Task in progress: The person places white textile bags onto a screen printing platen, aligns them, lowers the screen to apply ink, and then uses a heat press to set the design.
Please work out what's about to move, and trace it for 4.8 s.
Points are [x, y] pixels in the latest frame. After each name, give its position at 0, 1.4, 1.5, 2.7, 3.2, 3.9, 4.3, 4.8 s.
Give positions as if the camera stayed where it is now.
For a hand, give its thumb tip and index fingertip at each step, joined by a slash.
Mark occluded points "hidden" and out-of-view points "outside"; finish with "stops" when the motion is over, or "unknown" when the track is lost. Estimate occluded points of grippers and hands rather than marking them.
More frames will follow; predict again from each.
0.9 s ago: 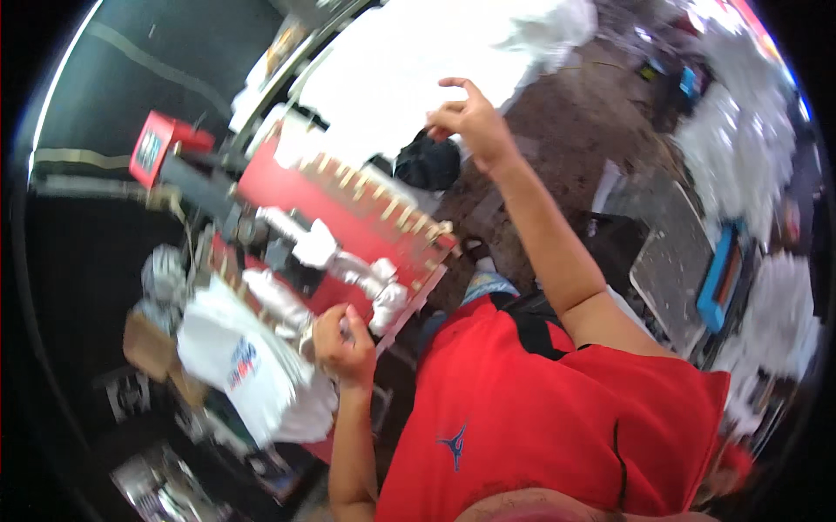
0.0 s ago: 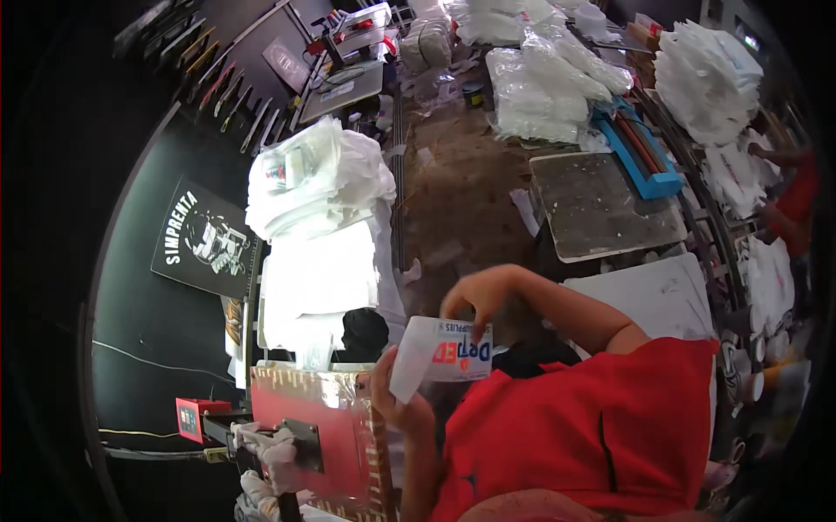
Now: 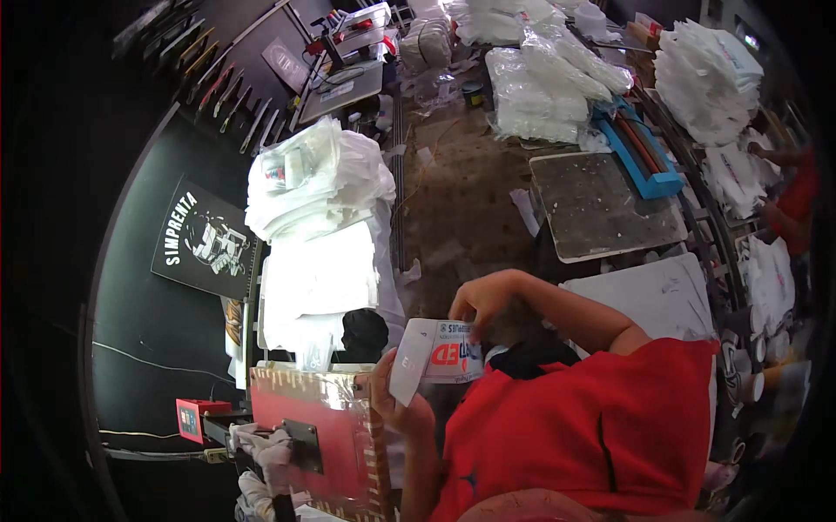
printed logo transfer film: [436, 354] [411, 402] [403, 415] [386, 425] [372, 432] [343, 435] stops
left hand: [398, 363]/[393, 346] [410, 447]/[417, 445] [408, 456]/[412, 457] [354, 442]/[340, 445] [363, 464]/[363, 467] [378, 421]/[351, 433] stops
right hand: [466, 338]/[453, 329] [402, 365]/[401, 360] [391, 378]/[389, 371] [381, 391]/[358, 386] [352, 397]/[344, 396] [327, 400]/[319, 397] [376, 418]/[348, 402] [376, 418]/[352, 399]

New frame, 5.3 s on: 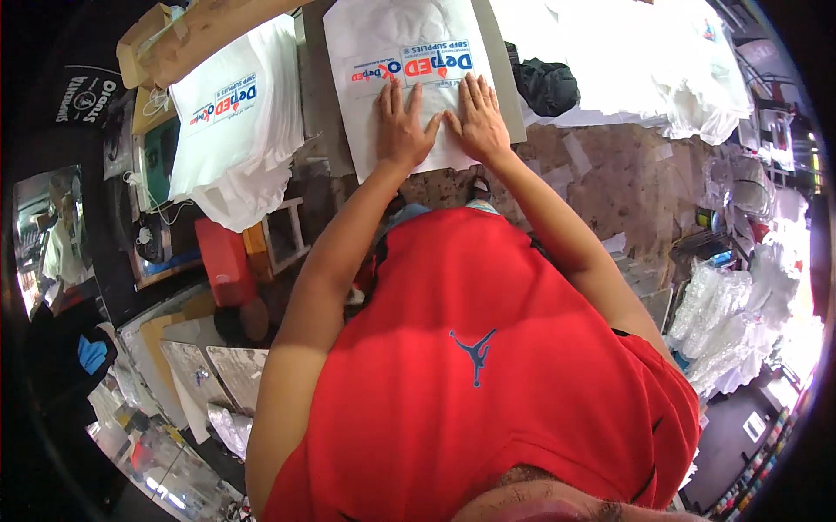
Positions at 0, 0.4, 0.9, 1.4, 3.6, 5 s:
red heat press upper platen with handle: [216, 23] [216, 23] [216, 23] [216, 23] hidden [360, 61]
left hand: [440, 112]/[418, 79] [440, 111]/[419, 79] [440, 111]/[419, 79] [439, 113]/[421, 78] [481, 219]/[481, 188] [236, 128]/[249, 123]

